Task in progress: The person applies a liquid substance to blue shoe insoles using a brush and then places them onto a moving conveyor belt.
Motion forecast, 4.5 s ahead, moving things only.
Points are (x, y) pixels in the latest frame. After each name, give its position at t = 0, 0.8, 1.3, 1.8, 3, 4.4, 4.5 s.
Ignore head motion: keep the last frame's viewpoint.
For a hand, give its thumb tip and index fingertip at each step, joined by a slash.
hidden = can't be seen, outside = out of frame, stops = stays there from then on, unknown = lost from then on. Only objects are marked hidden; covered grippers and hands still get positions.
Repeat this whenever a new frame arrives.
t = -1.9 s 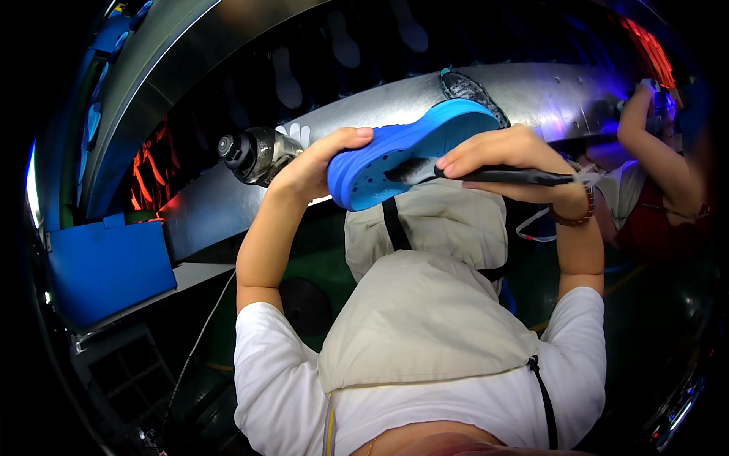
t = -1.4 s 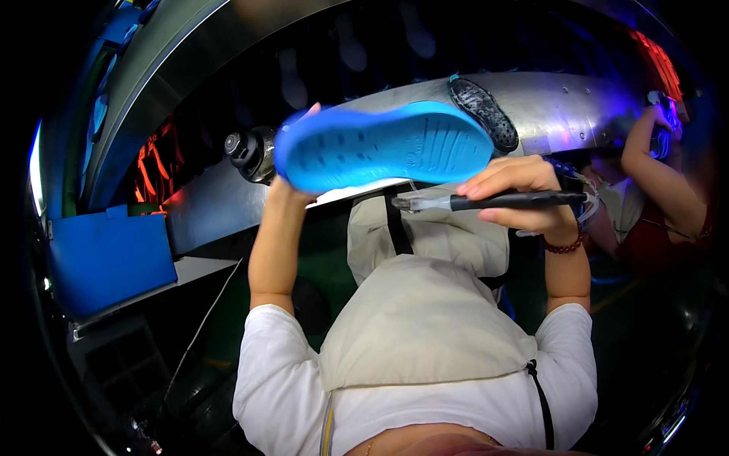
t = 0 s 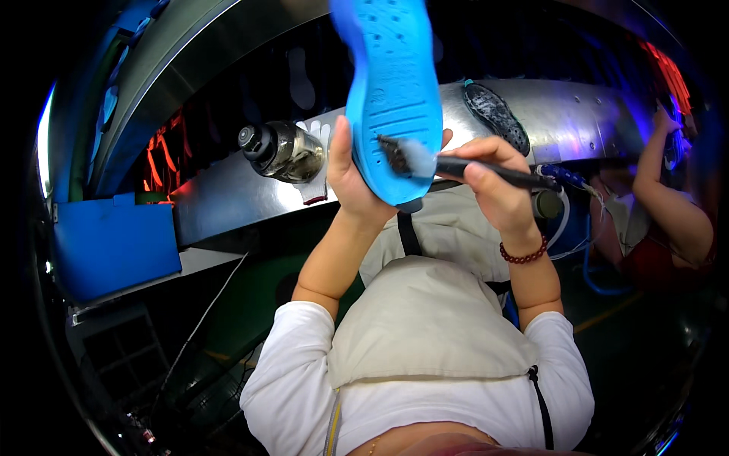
blue shoe sole: (393, 91) (409, 85) (444, 165) (423, 158) (120, 90) stops
blue shoe sole: hidden hidden hidden hidden outside (386, 151) (398, 150)
black-handled brush with tube: (467, 169) (465, 202) (488, 200) (505, 171) (521, 157) (498, 115) (501, 120)
left hand: (328, 113)/(389, 80) (354, 85)/(405, 76) (411, 132)/(427, 147) (393, 134)/(416, 143) outside (359, 138)/(402, 122) (381, 137)/(417, 128)
right hand: (465, 175)/(455, 158) (453, 215)/(444, 198) (481, 211)/(467, 199) (488, 191)/(476, 175) (514, 149)/(505, 142) (508, 116)/(497, 101) (509, 117)/(498, 102)

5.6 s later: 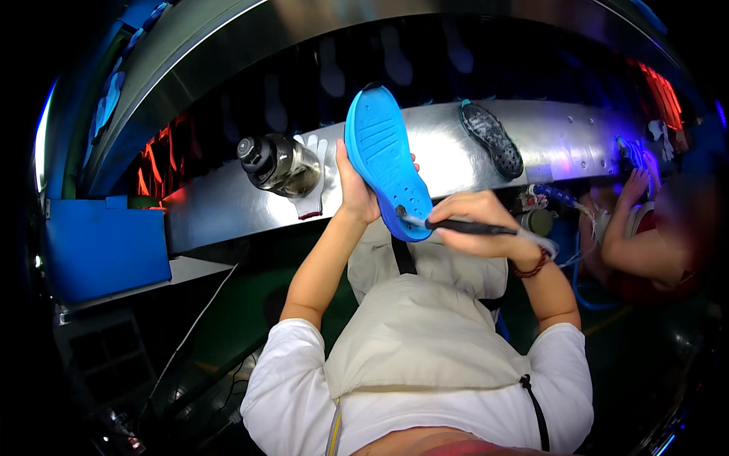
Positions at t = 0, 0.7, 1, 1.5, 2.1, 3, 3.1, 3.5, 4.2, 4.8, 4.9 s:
blue shoe sole: (387, 162) (393, 151) (366, 137) (362, 127) (456, 137) (418, 176) (410, 174) (420, 175) (380, 148) (406, 115) (401, 110)
black-handled brush with tube: (458, 226) (487, 199) (494, 213) (489, 221) (483, 209) (499, 190) (499, 210) (471, 177) (477, 203) (464, 207) (461, 195)
left hand: (333, 140)/(397, 136) (327, 140)/(418, 123) (299, 141)/(386, 99) (286, 127)/(383, 91) (403, 146)/(435, 137) (371, 153)/(400, 158) (358, 148)/(386, 151) (377, 125)/(440, 135) (310, 120)/(388, 96) (361, 131)/(402, 112) (349, 125)/(392, 102)
right hand: (445, 230)/(437, 219) (465, 214)/(457, 195) (465, 223)/(460, 207) (470, 227)/(460, 216) (469, 225)/(461, 208) (491, 206)/(482, 191) (488, 221)/(479, 205) (457, 180)/(453, 166) (464, 218)/(459, 204) (463, 208)/(455, 189) (459, 198)/(453, 180)

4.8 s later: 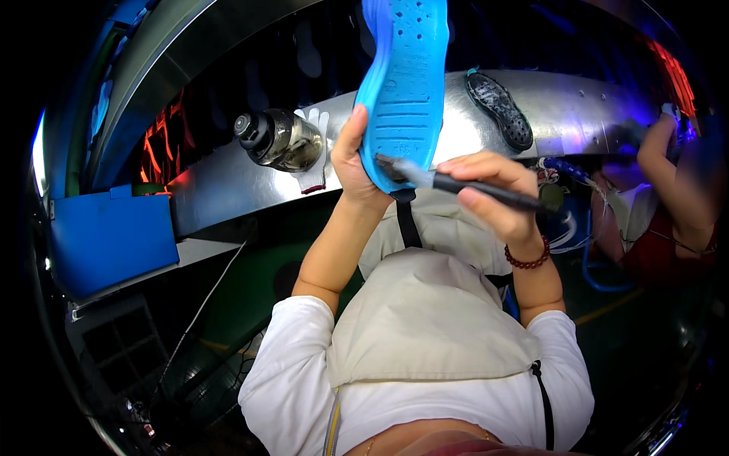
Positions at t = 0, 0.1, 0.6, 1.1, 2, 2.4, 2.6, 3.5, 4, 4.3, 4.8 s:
blue shoe sole: (404, 85) (400, 80) (405, 75) (459, 120) (433, 139) (432, 119) (345, 75) hidden hidden hidden hidden
blue shoe sole: hidden hidden hidden hidden hidden hidden hidden outside outside outside (397, 135)
black-handled brush with tube: (467, 187) (464, 174) (480, 157) (479, 188) (499, 168) (503, 107) (510, 156) (512, 154) (521, 154) (523, 146) (519, 142)
left hand: (354, 105)/(401, 82) (341, 100)/(389, 72) (339, 83)/(396, 59) (394, 93)/(434, 102) (397, 117)/(423, 128) (389, 105)/(425, 104) (276, 106)/(324, 77) outside outside (231, 20)/(242, 6) (357, 118)/(404, 110)
right hand: (466, 187)/(457, 167) (462, 177)/(455, 157) (466, 162)/(462, 139) (465, 197)/(456, 181) (483, 184)/(467, 161) (496, 110)/(492, 98) (518, 155)/(499, 141) (509, 144)/(495, 137) (519, 145)/(505, 138) (522, 136)/(508, 130) (503, 143)/(494, 122)

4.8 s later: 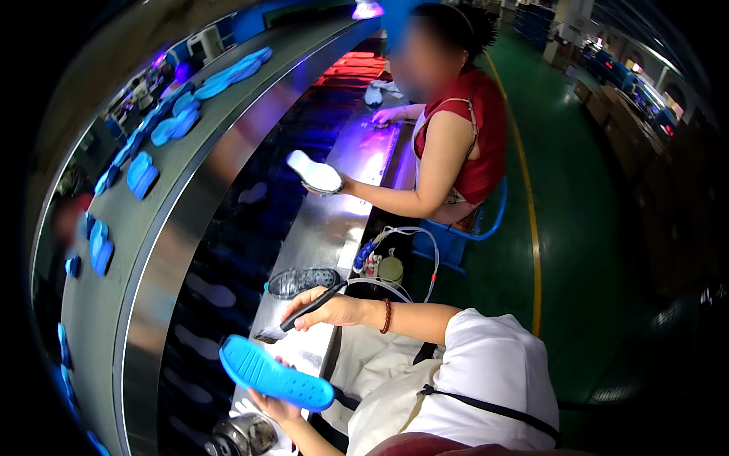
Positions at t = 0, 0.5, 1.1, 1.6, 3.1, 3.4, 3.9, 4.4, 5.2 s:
blue shoe sole: (275, 375) (288, 357) (266, 375) (272, 371) (281, 344) (293, 365) (273, 372) (283, 379) (241, 392)
black-handled brush with tube: (305, 311) (285, 317) (321, 362) (288, 354) (329, 362) (332, 352) (316, 343) (312, 367) (321, 368)
left hand: (247, 390)/(262, 359) (247, 372)/(276, 327) (233, 391)/(256, 352) (232, 394)/(249, 346) (259, 375)/(279, 355) (268, 376)/(288, 363) (241, 389)/(265, 376) (239, 387)/(266, 348) (200, 413)/(213, 361)
right hand: (299, 325)/(285, 320) (284, 316)/(273, 315) (323, 373)/(312, 374) (289, 368)/(277, 364) (337, 378)/(322, 383) (337, 364)/(323, 368) (321, 352)/(308, 355) (310, 374)/(299, 373) (331, 382)/(311, 383)

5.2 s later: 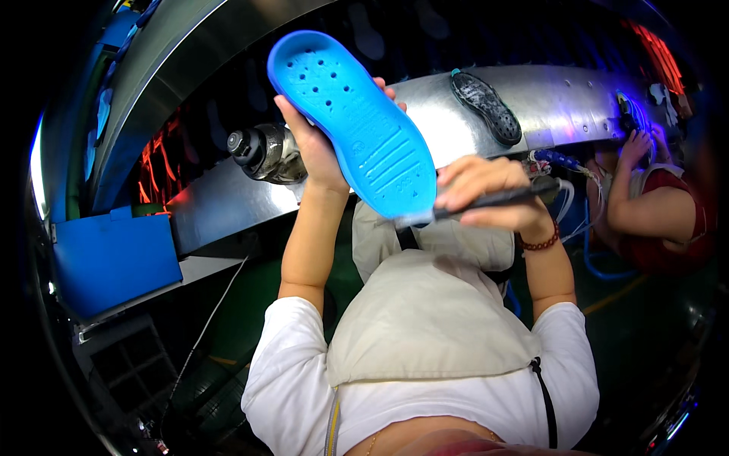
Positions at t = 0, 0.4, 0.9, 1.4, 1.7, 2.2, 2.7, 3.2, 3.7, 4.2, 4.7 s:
blue shoe sole: (353, 125) (388, 94) (395, 84) (450, 160) (437, 181) (432, 143) (263, 81) (101, 100) stops
blue shoe sole: hidden hidden hidden hidden hidden hidden outside outside outside outside (268, 52)
black-handled brush with tube: (476, 203) (451, 201) (461, 195) (472, 223) (498, 228) (476, 161) (510, 140) (512, 145) (514, 150) (515, 149) (525, 146)
left hand: (272, 105)/(360, 68) (332, 115)/(380, 88) (328, 104)/(379, 80) (409, 136)/(429, 146) (411, 158)/(421, 169) (390, 134)/(426, 135) (205, 136)/(257, 85) outside outside outside (264, 125)/(297, 80)
right hand: (462, 223)/(450, 204) (444, 206)/(434, 190) (448, 204)/(440, 189) (457, 229)/(443, 222) (484, 223)/(466, 219) (469, 168)/(457, 156) (513, 137)/(500, 128) (508, 137)/(499, 131) (513, 145)/(505, 139) (516, 142)/(505, 138) (523, 137)/(513, 131)

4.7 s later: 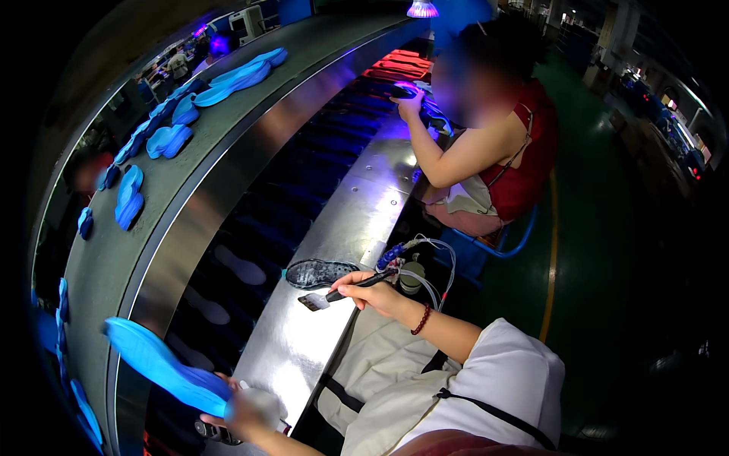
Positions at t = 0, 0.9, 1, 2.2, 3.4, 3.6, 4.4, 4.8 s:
blue shoe sole: (169, 367) (288, 349) (289, 347) (269, 357) (294, 360) (292, 357) (279, 362) (277, 362)
black-handled brush with tube: (347, 290) (272, 307) (271, 312) (283, 335) (322, 359) (315, 349) (325, 355) (314, 343)
left hand: (206, 412)/(199, 372) (252, 366)/(281, 325) (253, 364)/(281, 325) (231, 379)/(252, 336) (256, 376)/(281, 340) (256, 372)/(282, 337) (246, 380)/(279, 341) (244, 382)/(274, 340)
right hand: (339, 287)/(332, 289) (264, 318)/(258, 313) (264, 324)/(257, 319) (289, 354)/(276, 350) (318, 362)/(307, 362) (315, 358)/(305, 356) (328, 367)/(315, 365) (318, 359)/(306, 354)

